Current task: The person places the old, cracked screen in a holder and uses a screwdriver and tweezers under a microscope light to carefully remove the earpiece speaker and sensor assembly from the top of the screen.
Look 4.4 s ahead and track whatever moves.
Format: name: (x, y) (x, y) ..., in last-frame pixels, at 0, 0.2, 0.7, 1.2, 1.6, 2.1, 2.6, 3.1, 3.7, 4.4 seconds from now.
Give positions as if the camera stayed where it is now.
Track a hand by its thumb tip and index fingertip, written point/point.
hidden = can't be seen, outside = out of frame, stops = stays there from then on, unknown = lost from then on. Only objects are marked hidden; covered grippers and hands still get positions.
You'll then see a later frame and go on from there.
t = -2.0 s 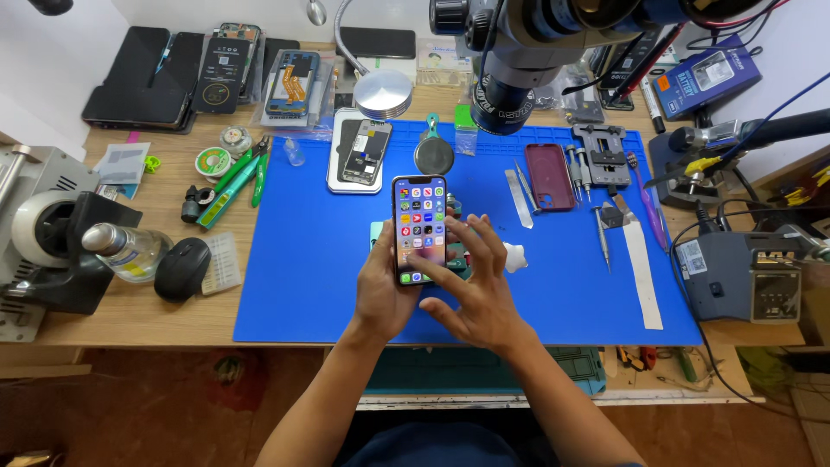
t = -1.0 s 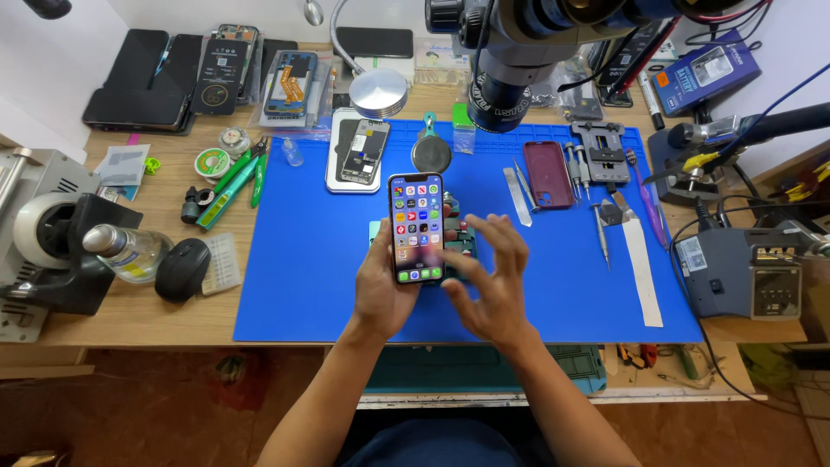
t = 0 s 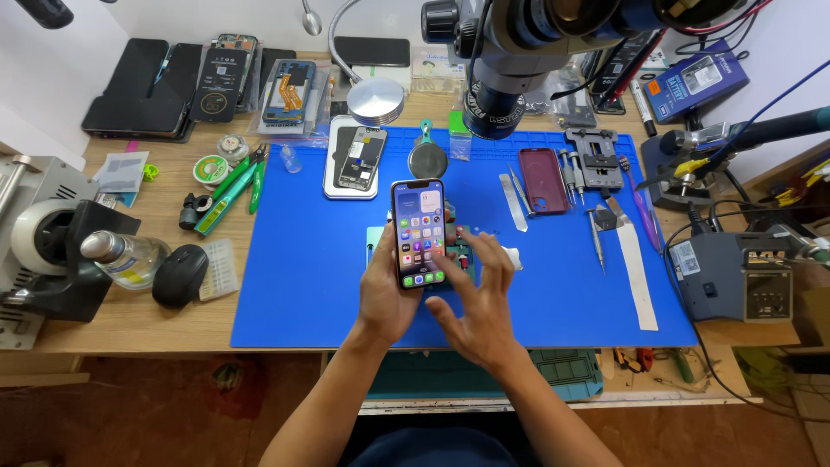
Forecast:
pink iPhone with cracked screen: (419, 235) (418, 238) (422, 244) (424, 242) (424, 241) (420, 237) (420, 233) (452, 229) (458, 230) (423, 242)
left hand: (392, 235)/(431, 219) (389, 235)/(430, 220) (394, 237)/(431, 226) (398, 235)/(430, 226) (395, 233)/(431, 225) (392, 231)/(429, 215) (403, 233)/(420, 211) (423, 243)/(418, 212) (425, 250)/(421, 209) (389, 238)/(434, 223)
right hand: (430, 307)/(432, 262) (440, 306)/(437, 262) (464, 280)/(454, 234) (471, 271)/(454, 232) (468, 274)/(458, 230) (446, 289)/(453, 249) (412, 290)/(429, 243) (498, 267)/(471, 242) (508, 276)/(480, 239) (469, 278)/(467, 236)

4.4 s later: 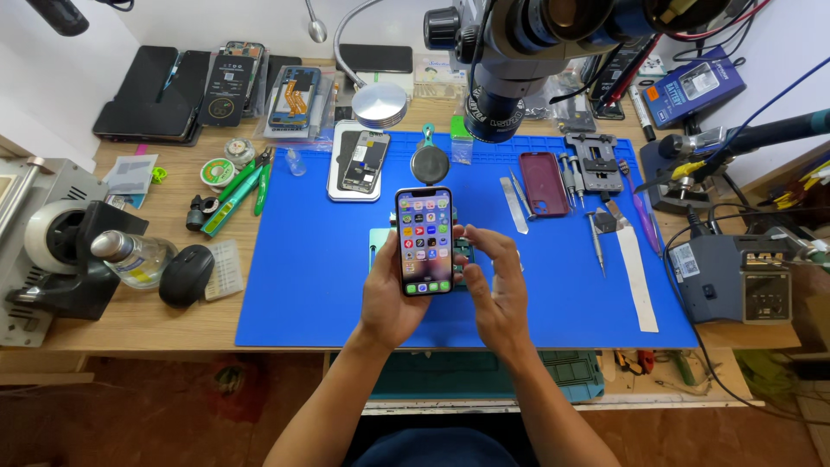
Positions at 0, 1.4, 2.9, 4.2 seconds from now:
pink iPhone with cracked screen: (425, 241) (432, 247) (428, 244) (426, 274)
left hand: (392, 237)/(437, 223) (406, 240)/(435, 234) (397, 239)/(437, 237) (365, 232)/(449, 264)
right hand: (471, 276)/(468, 236) (471, 271)/(464, 241) (461, 271)/(460, 232) (468, 306)/(472, 221)

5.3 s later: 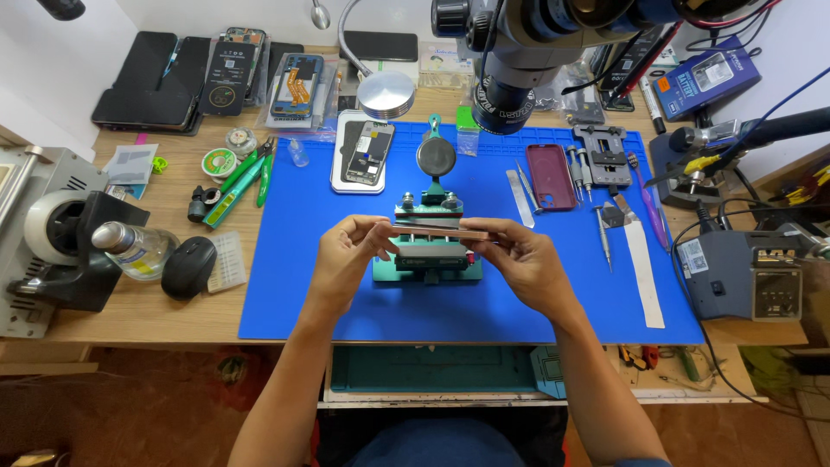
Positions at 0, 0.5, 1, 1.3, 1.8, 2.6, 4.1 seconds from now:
left hand: (390, 232)/(391, 229) (398, 236)/(399, 229) (397, 266)/(386, 221) (395, 265)/(387, 219) (396, 266)/(389, 213) (395, 260)/(398, 231) (413, 221)/(417, 200)
right hand: (474, 253)/(468, 228) (480, 239)/(473, 226) (478, 252)/(469, 234) (478, 253)/(471, 233) (476, 263)/(473, 227) (469, 262)/(466, 230) (453, 218)/(451, 201)

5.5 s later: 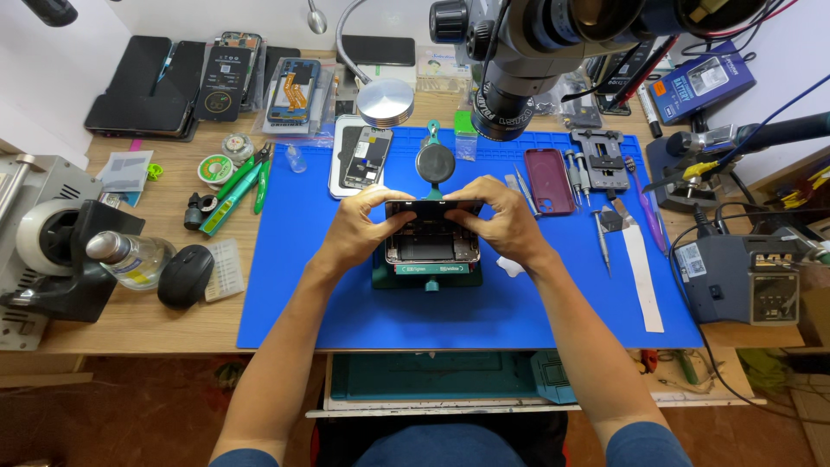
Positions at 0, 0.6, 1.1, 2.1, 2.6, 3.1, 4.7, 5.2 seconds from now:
silver gooseneck lamp: (385, 101) (385, 101) (385, 101) (379, 76) (414, 138) (367, 140) (364, 160) (367, 179)
left hand: (414, 223)/(416, 206) (415, 223)/(416, 206) (413, 225)/(413, 199) (413, 222)/(417, 207) (413, 221)/(416, 205) (409, 226)/(413, 207) (354, 106)/(365, 111) (363, 119)/(374, 126)
right hand: (445, 222)/(446, 208) (447, 223)/(447, 210) (455, 214)/(461, 177) outside/(329, 69) (423, 53)/(363, 115) (507, 145)/(481, 161) (612, 68)/(619, 106) (581, 113)/(575, 105)

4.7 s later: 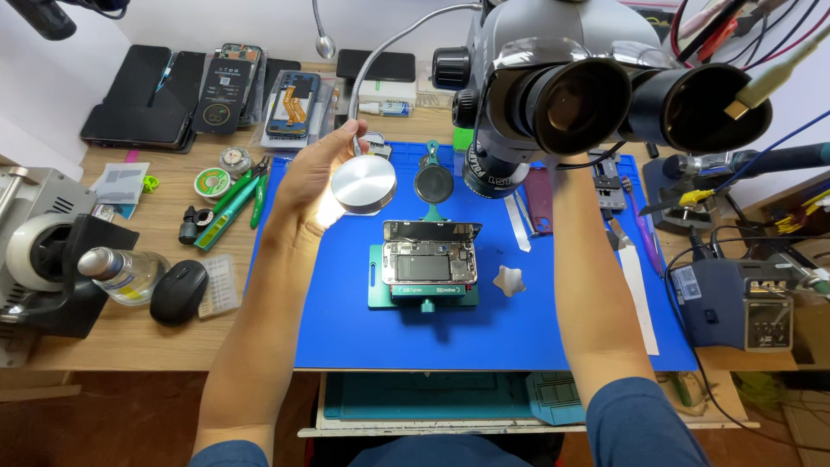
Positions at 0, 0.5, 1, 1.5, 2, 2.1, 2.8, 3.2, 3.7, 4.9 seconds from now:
silver gooseneck lamp: (363, 184) (366, 204) (358, 204) stops
slim silver screwdriver: (525, 211) (525, 211) (525, 211) (525, 211) (525, 211) (525, 211) (525, 211) (528, 226) (531, 246) (526, 249)
left hand: (355, 130)/(366, 134) (364, 144)/(374, 150) (361, 146)/(372, 148) (349, 146)/(368, 147) (343, 145)/(367, 147) (342, 146)/(365, 148) (345, 220)/(341, 205) (343, 219)/(340, 208) (349, 225)/(349, 216) (357, 230)/(357, 226)
right hand: (612, 96)/(619, 135) (581, 138)/(575, 129) (562, 127)/(556, 123) (566, 131)/(560, 138) (569, 171)/(564, 190) (572, 180)/(559, 192) (552, 211)/(553, 208) (527, 208)/(536, 211) (535, 246)/(534, 247) (527, 261)/(531, 260)

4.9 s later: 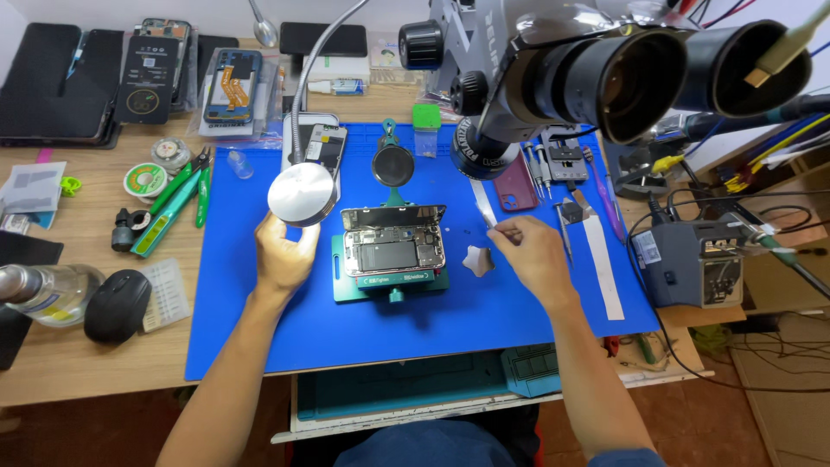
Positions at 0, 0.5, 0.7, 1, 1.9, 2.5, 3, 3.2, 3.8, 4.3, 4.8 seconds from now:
gray precision screwdriver: hidden hidden hidden (562, 217) (536, 233) (460, 250) (461, 244) (459, 233) (452, 214) stops
left hand: (313, 220)/(312, 215) (308, 218)/(305, 211) (311, 219)/(307, 213) (311, 218)/(307, 210) (357, 252)/(349, 220) (347, 288)/(346, 238) (347, 270)/(344, 234) (349, 251)/(346, 233) (360, 237)/(359, 206) (367, 239)/(369, 218) (367, 238)/(370, 218)
right hand: (494, 238)/(499, 237) (544, 177)/(541, 170) (534, 178)/(537, 169) (549, 197)/(552, 193) (524, 242)/(565, 227) (437, 289)/(435, 235) (436, 274)/(436, 223) (430, 252)/(433, 209) (425, 223)/(431, 221) (416, 226)/(411, 210) (412, 228)/(408, 212)

